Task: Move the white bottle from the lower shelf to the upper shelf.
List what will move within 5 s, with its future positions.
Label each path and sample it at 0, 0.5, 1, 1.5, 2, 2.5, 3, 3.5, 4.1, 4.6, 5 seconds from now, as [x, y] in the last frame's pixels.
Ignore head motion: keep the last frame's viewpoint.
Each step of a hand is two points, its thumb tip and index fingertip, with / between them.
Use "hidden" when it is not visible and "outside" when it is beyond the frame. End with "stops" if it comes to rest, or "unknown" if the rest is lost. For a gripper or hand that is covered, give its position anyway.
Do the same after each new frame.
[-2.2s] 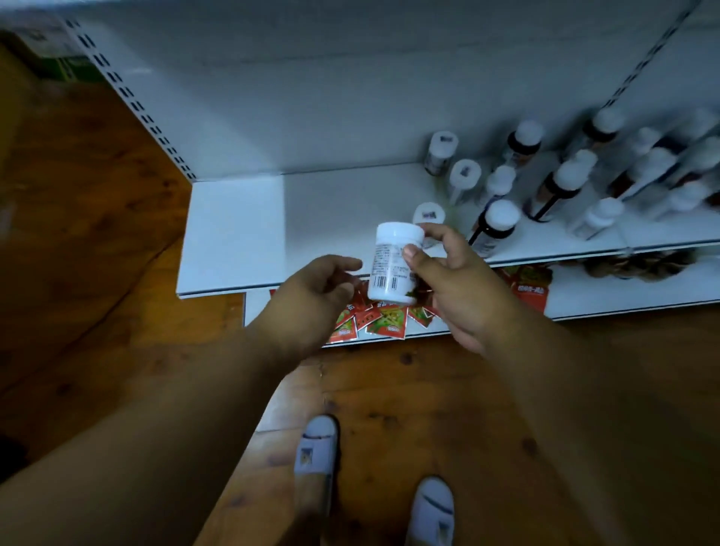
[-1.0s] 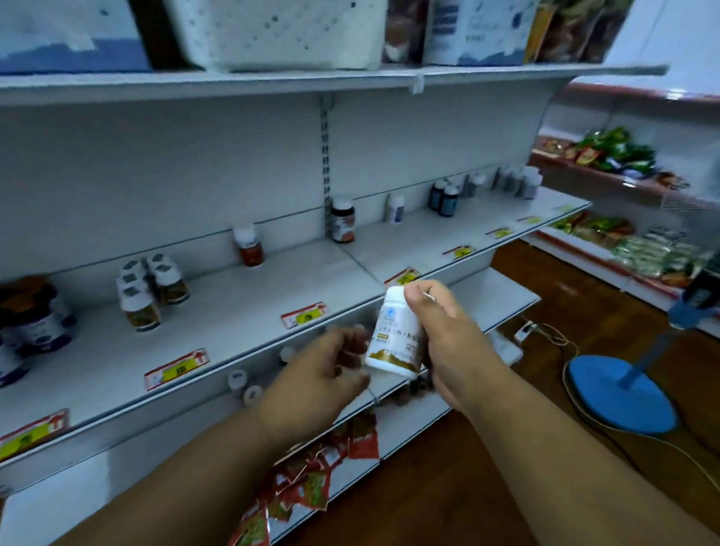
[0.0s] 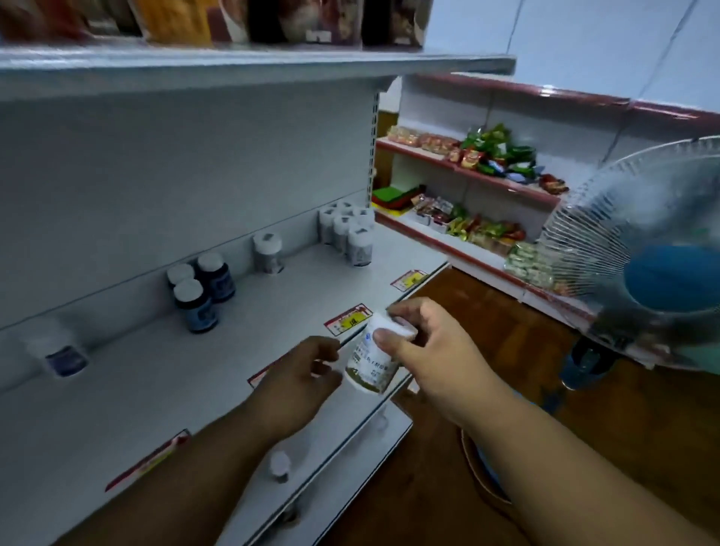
white bottle with gold label: [378, 353] [317, 263] [289, 249] [292, 242] stops
left hand: [341, 369]/[342, 346] [293, 290]/[266, 273] [285, 280]/[255, 270] [309, 290]/[273, 274] [280, 456]/[216, 442] unknown
right hand: [377, 330]/[386, 310] [313, 255]/[318, 241] [296, 248]/[288, 231] [320, 270]/[310, 246] [286, 409]/[265, 382] unknown

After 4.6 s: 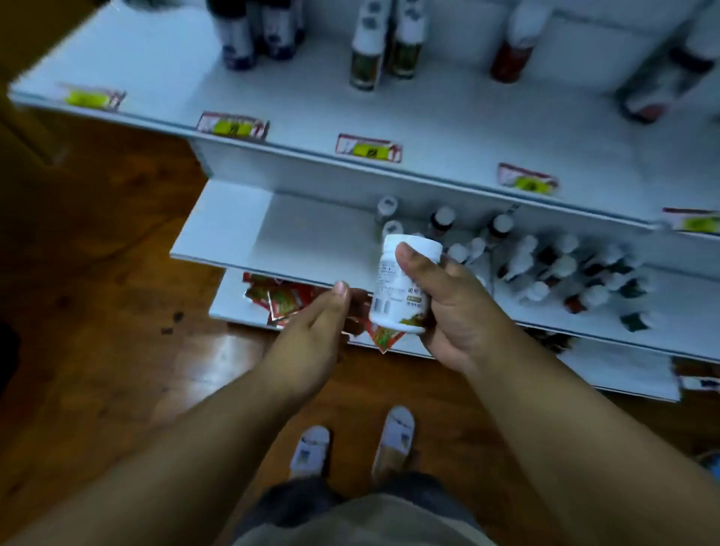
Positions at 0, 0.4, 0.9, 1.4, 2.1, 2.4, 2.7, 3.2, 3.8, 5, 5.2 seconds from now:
white bottle with gold label: [404, 283] outside outside outside outside stops
brown bottle with white cap: [399, 272] [399, 272] [399, 272] [399, 272] [399, 272] [399, 272] [399, 272] [399, 272] [399, 272] [494, 331] [619, 367]
left hand: [343, 274]/[376, 295] outside outside outside outside outside outside outside [451, 325]/[425, 293] [480, 341]/[454, 320] [612, 377]/[572, 359]
right hand: [395, 259]/[388, 253] outside outside outside outside outside outside outside [468, 332]/[473, 308] [515, 296]/[483, 291] [653, 321]/[603, 317]

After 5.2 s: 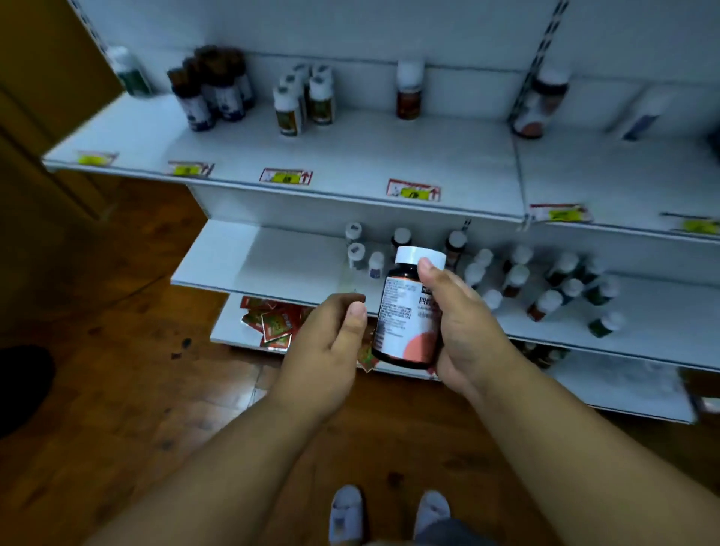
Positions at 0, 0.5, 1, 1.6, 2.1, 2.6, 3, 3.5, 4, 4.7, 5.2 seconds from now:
brown bottle with white cap: [409, 307] outside [642, 126] [587, 115] [580, 103] stops
white bottle with gold label: [357, 256] [357, 256] [357, 256] [357, 256] [357, 256] [357, 256] [357, 256] [357, 256] [357, 256] [327, 269] [365, 319]
left hand: [360, 299]/[373, 303] [719, 188]/[679, 219] [601, 134]/[577, 133] [550, 140]/[514, 114] [546, 139]/[515, 112] [516, 179]/[500, 145] [396, 273]/[392, 235] [315, 253]/[312, 229] [325, 273]/[322, 257] [312, 268]/[308, 257] [302, 291]/[343, 305]
right hand: [415, 266]/[402, 272] outside [650, 94]/[670, 83] [581, 123]/[604, 87] [581, 108]/[611, 74] [557, 160]/[559, 134] [445, 256]/[450, 234] [333, 269]/[347, 254] [347, 269]/[365, 254] [315, 260]/[332, 259] [379, 278]/[378, 289]

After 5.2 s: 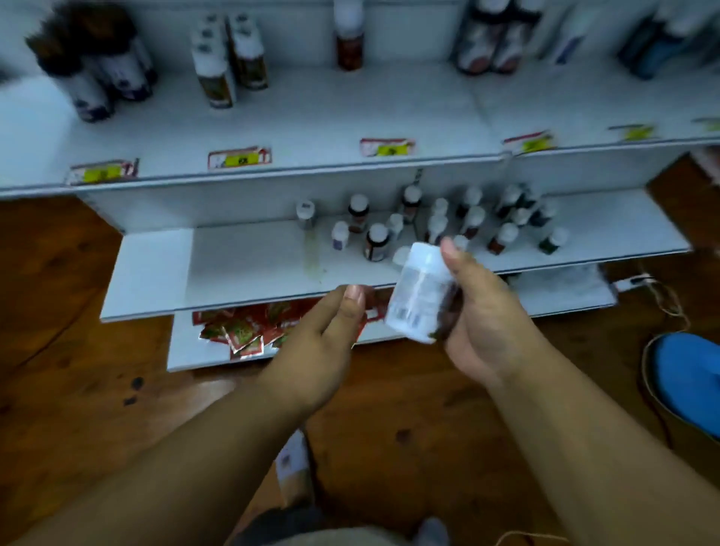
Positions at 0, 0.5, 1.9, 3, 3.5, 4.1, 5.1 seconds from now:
white bottle with gold label: [421, 293] outside outside outside stops
left hand: [353, 282]/[382, 286] outside outside/[711, 53] outside [649, 169]/[596, 146] [362, 218]/[326, 193] [286, 244]/[267, 234]
right hand: [430, 244]/[415, 258] outside outside outside [649, 161]/[643, 134] [377, 232]/[373, 211] [299, 225]/[298, 203]

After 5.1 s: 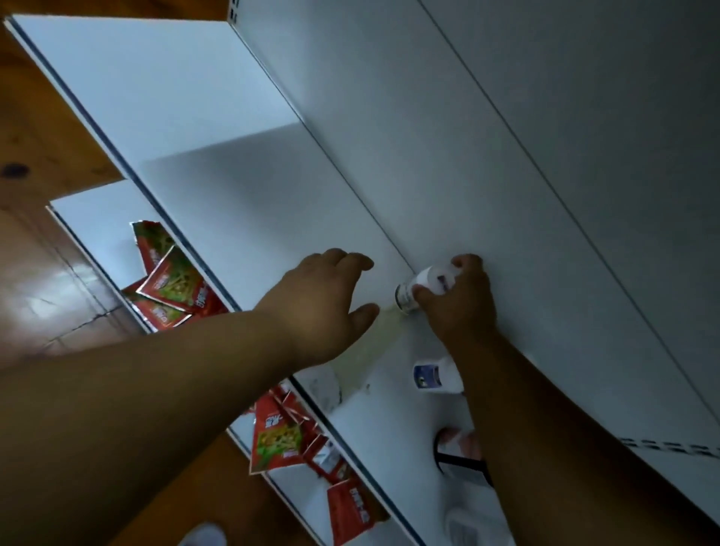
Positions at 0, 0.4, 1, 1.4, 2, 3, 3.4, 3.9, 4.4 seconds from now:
white bottle with gold label: [424, 288] outside hidden hidden hidden outside stops
right hand: [412, 289]/[447, 264] [592, 508]/[561, 481] unknown

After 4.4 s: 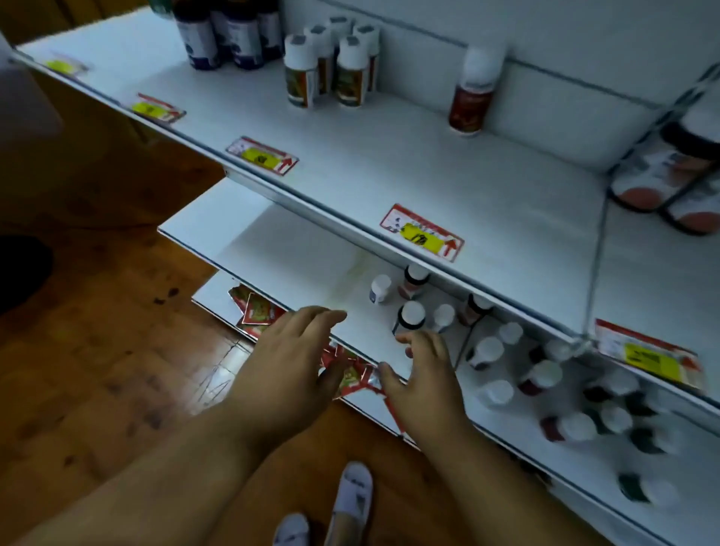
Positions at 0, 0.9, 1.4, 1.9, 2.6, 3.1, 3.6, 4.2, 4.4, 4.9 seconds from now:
white bottle with blue label: [380, 289] [356, 301] [391, 395] hidden outside outside outside outside outside hidden
left hand: [344, 359]/[343, 311] [325, 299]/[323, 275] [306, 356]/[350, 329] outside outside outside outside [637, 516]/[635, 403] [460, 461]/[473, 369] [355, 323]/[360, 285]
right hand: [380, 362]/[394, 333] [344, 296]/[358, 291] [381, 385]/[424, 338] unknown

